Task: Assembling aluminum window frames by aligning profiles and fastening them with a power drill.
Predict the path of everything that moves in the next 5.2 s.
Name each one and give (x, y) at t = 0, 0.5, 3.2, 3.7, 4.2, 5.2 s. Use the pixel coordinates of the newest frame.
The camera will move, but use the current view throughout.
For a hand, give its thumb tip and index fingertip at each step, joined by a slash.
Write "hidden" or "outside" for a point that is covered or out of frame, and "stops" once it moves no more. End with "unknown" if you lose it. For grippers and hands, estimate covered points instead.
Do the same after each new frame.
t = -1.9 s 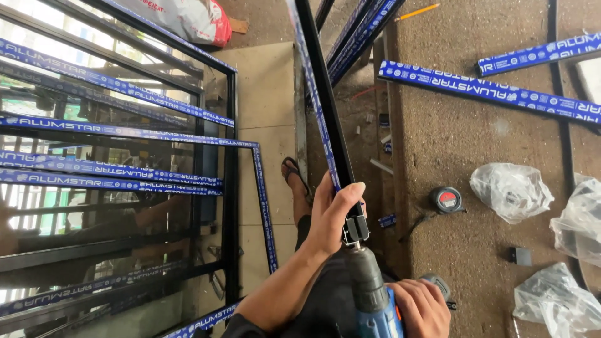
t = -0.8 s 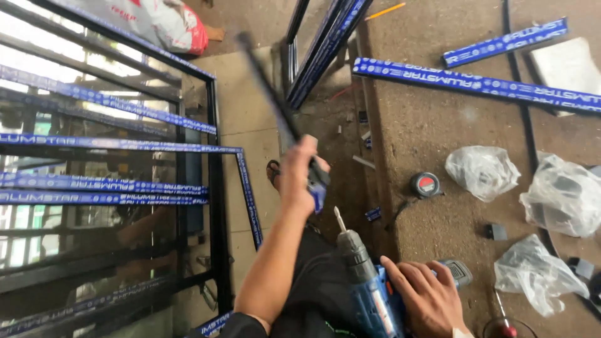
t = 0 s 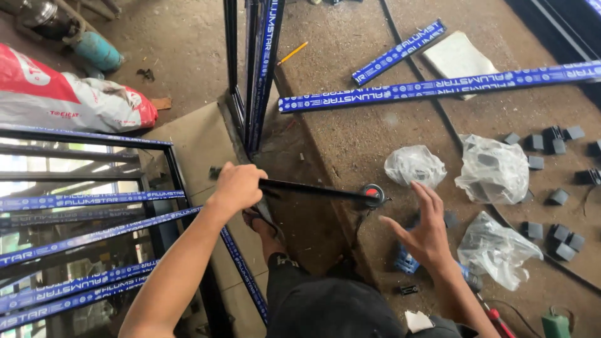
black aluminum frame with blue tape: (305, 190) (273, 156) (120, 81) (99, 74) (40, 63) (149, 129)
long aluminum profile with blue tape: (441, 87) (441, 87) hidden hidden (249, 203) (167, 176)
left hand: (254, 188)/(266, 180) (250, 154)/(228, 157) (118, 80)/(132, 80) (101, 74)/(114, 76) (31, 63)/(66, 49) (162, 130)/(181, 142)
right hand: (383, 223)/(408, 183) (304, 206)/(301, 178) unknown

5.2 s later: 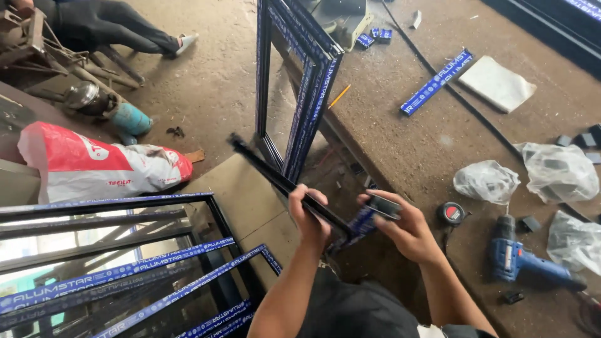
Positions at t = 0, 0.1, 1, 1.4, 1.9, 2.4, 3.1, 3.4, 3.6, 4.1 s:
black aluminum frame with blue tape: (289, 188) (285, 179) (351, 189) (358, 193) (366, 192) (379, 194) (381, 197) (385, 193) (387, 196) (394, 194)
long aluminum profile with blue tape: (362, 225) (362, 229) (434, 233) (432, 235) (439, 233) (434, 245) (432, 248) (440, 250) (441, 251) (452, 247)
left hand: (299, 187)/(318, 194) (296, 174)/(312, 184) (369, 188)/(371, 195) (378, 194)/(378, 198) (382, 194)/(381, 197) (378, 187)/(377, 188) (383, 183)/(373, 183) (388, 183)/(376, 181) (387, 182)/(378, 181) (391, 174)/(375, 175)
right hand: (369, 222)/(364, 193) (368, 226)/(374, 202) (412, 232)/(421, 216) (418, 237)/(423, 221) (428, 226)/(427, 218) (433, 233)/(430, 227) (435, 242)/(436, 227) (441, 242)/(436, 233) (444, 234)/(438, 233) (436, 242)/(448, 231)

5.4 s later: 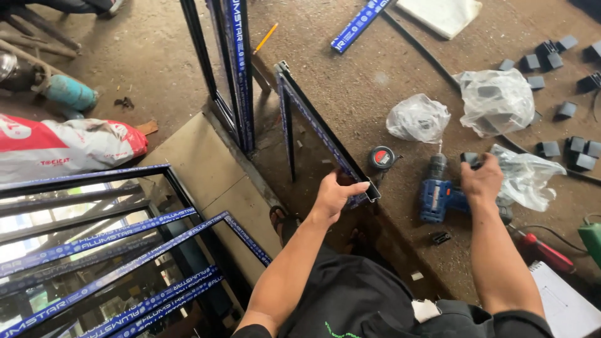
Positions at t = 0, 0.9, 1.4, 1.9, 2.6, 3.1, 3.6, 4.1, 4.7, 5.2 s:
long aluminum profile with blue tape: (357, 195) (344, 205) (355, 201) (359, 203) (359, 208) (371, 203) stops
small black corner block: (471, 160) (372, 192) (371, 187) hidden hidden hidden hidden hidden hidden hidden
left hand: (368, 184)/(360, 169) (335, 176)/(332, 173) (375, 208)/(360, 182) (373, 213)/(361, 192) (359, 193)/(352, 184) (354, 191)/(345, 183) (348, 226)/(346, 225) (382, 243)/(377, 234) (446, 262)/(439, 251) (439, 272)/(432, 266)
right hand: (465, 161)/(484, 154) (375, 205)/(362, 175) (366, 194)/(368, 176) (369, 193)/(372, 178) (530, 204)/(533, 197) (505, 197)/(509, 193) (518, 188)/(516, 188) (500, 185)/(501, 185) (494, 187)/(498, 184) (502, 184)/(502, 183)

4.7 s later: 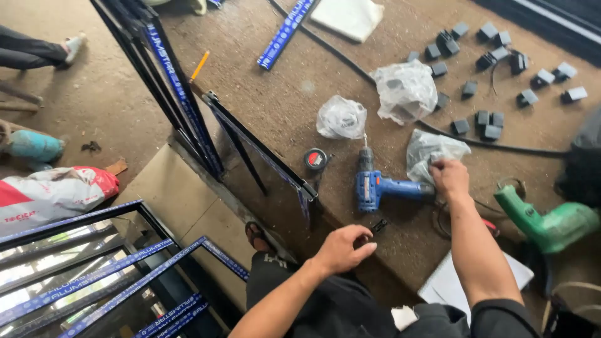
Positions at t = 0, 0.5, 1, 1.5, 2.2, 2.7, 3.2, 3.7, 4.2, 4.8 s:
blue cordless drill: (378, 188) (378, 188) (378, 188) (372, 188) (417, 257) (410, 273) (384, 277) (381, 263) (368, 254) (350, 270)
black aluminum frame with blue tape: (261, 147) (261, 147) (261, 147) (261, 147) (261, 147) (261, 147) (261, 147) (261, 147) (261, 147) (249, 162)
left hand: (375, 245)/(370, 236) (369, 256)/(367, 252) (360, 225)/(362, 219) (339, 220)/(325, 225) (336, 186)/(339, 190) (341, 183)/(347, 187) (328, 204)/(331, 211) (323, 207)/(327, 205) (312, 206)/(316, 207) (275, 180)/(286, 191)
right hand: (428, 167)/(432, 163) (431, 163)/(433, 162) (397, 206)/(406, 193) (386, 204)/(377, 168) (389, 253)/(415, 225) (380, 270)/(390, 239) (369, 278)/(380, 245) (357, 269)/(361, 239) (346, 259)/(354, 231) (351, 255)/(343, 241)

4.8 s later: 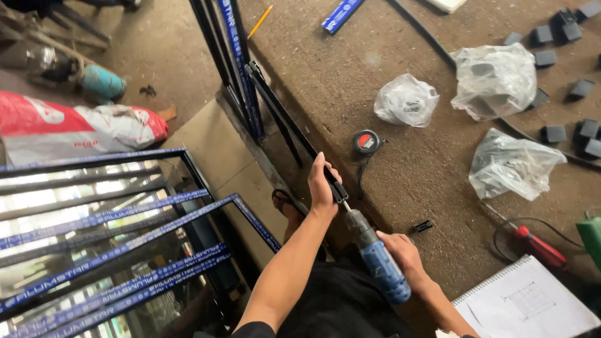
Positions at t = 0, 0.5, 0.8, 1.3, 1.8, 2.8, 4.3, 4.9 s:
blue cordless drill: (380, 265) (360, 277) (357, 276) (355, 274) (352, 273) (349, 263) (390, 273) (441, 220)
black aluminum frame with blue tape: (297, 131) (260, 150) (256, 145) (256, 143) (259, 141) (260, 137) (264, 126) (297, 121)
left hand: (320, 155)/(329, 170) (293, 181)/(303, 191) (290, 180)/(301, 193) (290, 181)/(300, 192) (292, 178)/(300, 190) (294, 174)/(301, 184) (291, 144)/(302, 160) (320, 143)/(323, 145)
right hand: (383, 249)/(378, 232) (366, 262)/(359, 249) (366, 264)/(357, 252) (365, 264)/(355, 254) (363, 261)/(353, 251) (360, 252)/(348, 243) (406, 273)/(385, 248) (453, 236)/(452, 197)

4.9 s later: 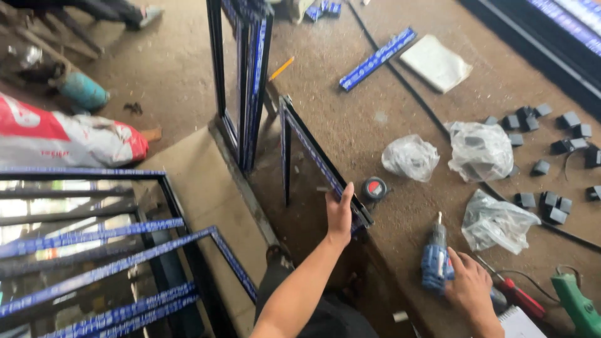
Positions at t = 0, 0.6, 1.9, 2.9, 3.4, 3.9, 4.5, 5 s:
black aluminum frame with blue tape: (325, 161) (346, 170) (274, 326) (260, 218) (288, 210) (318, 213) (319, 217) (326, 196)
long aluminum profile with blue tape: (357, 225) (344, 224) (207, 163) (451, 217) (387, 262) (370, 266) (361, 251) (365, 254)
left hand: (347, 183)/(344, 186) (284, 99)/(291, 114) outside (257, 138)/(244, 121) (296, 163)/(297, 153) (304, 173)/(301, 170) (322, 174)/(316, 177) (360, 95)/(350, 78)
right hand: (449, 281)/(448, 245) (368, 228)/(366, 229) (260, 242)/(265, 204) (368, 217)/(383, 220) (341, 240)/(347, 248) (344, 242)/(350, 251) (350, 260)/(353, 258) unknown

